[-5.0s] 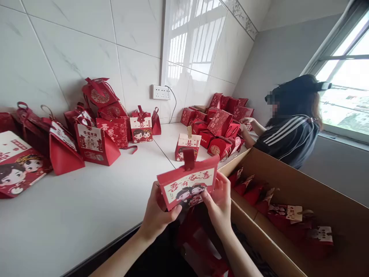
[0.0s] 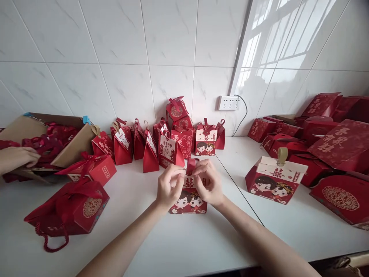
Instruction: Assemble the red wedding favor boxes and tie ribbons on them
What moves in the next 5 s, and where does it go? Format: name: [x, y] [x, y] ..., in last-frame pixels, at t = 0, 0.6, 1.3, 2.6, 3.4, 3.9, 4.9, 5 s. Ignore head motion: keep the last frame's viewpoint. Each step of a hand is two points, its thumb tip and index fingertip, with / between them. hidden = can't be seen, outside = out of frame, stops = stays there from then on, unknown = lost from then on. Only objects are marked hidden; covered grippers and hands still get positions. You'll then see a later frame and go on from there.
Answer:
red favor box with cartoon bride and groom, cream flap and red ribbon: [189, 195] [186, 198] [184, 199] [188, 202] stops
left hand: [183, 173]/[184, 173] [186, 173]/[184, 176] [185, 170]/[181, 170] [184, 180]/[190, 167] [185, 180]/[190, 167] [186, 179]/[189, 167] [186, 177]/[190, 173] [186, 178]/[192, 174]
right hand: [197, 173]/[195, 176] [191, 179]/[191, 179] [189, 179]/[189, 182] [193, 179]/[194, 180] [192, 181]/[195, 182] stops

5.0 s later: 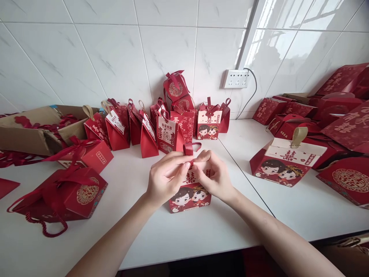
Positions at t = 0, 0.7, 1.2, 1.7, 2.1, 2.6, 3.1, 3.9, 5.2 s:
red favor box with cartoon bride and groom, cream flap and red ribbon: [190, 192] [190, 192] [190, 192] [200, 165] [203, 163] [199, 157] [198, 157] [194, 155] [186, 150]
left hand: [188, 164]/[195, 160] [188, 168]/[194, 157] [188, 166]/[194, 157] [193, 174]/[176, 141] [206, 193]/[182, 149] [191, 174]/[176, 146] [194, 179]/[176, 143] [182, 173]/[177, 145] [173, 152]/[169, 147]
right hand: [193, 166]/[200, 169] [194, 167]/[200, 170] [195, 165]/[199, 168] [217, 140]/[219, 143] [221, 138]/[220, 137] [215, 140]/[213, 133] [202, 147]/[200, 142] [204, 151]/[207, 140] [202, 146]/[200, 152]

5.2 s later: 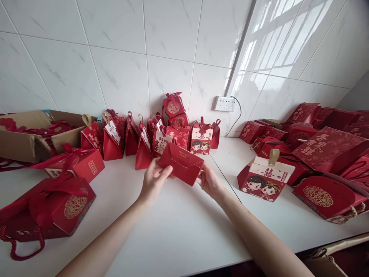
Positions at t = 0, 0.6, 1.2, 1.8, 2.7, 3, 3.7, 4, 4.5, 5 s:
red favor box with cartoon bride and groom, cream flap and red ribbon: [182, 163] [183, 179] [183, 198] [186, 197] [186, 197] [185, 197] [187, 200] [186, 197] [165, 209] [166, 213]
left hand: [171, 164]/[166, 160] [172, 169]/[169, 170] [184, 179]/[189, 167] [184, 178]/[191, 167] [184, 179]/[191, 165] [185, 180]/[191, 166] [183, 181]/[188, 172] [167, 162]/[168, 177] [155, 161]/[163, 173] [159, 162]/[165, 174]
right hand: [196, 160]/[194, 165] [195, 169]/[195, 162] [188, 173]/[188, 170] [189, 173]/[192, 171] [190, 170]/[191, 171] [190, 169]/[190, 172] [194, 177]/[194, 184] [210, 156]/[205, 160] [168, 182]/[167, 182] [171, 175]/[171, 180]

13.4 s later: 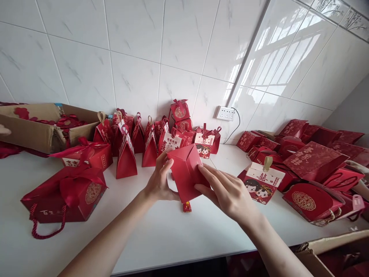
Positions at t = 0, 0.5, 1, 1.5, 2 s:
red favor box with cartoon bride and groom, cream flap and red ribbon: [188, 173] [189, 172] [190, 173] [193, 170] [193, 166]
left hand: [191, 196]/[174, 161] [189, 193]/[169, 159] [185, 192]/[172, 154] [189, 192]/[178, 159] [190, 193]/[178, 154]
right hand: [197, 185]/[197, 165] [212, 181]/[205, 162] [217, 183]/[220, 166] [200, 178]/[196, 171] [202, 174]/[202, 175]

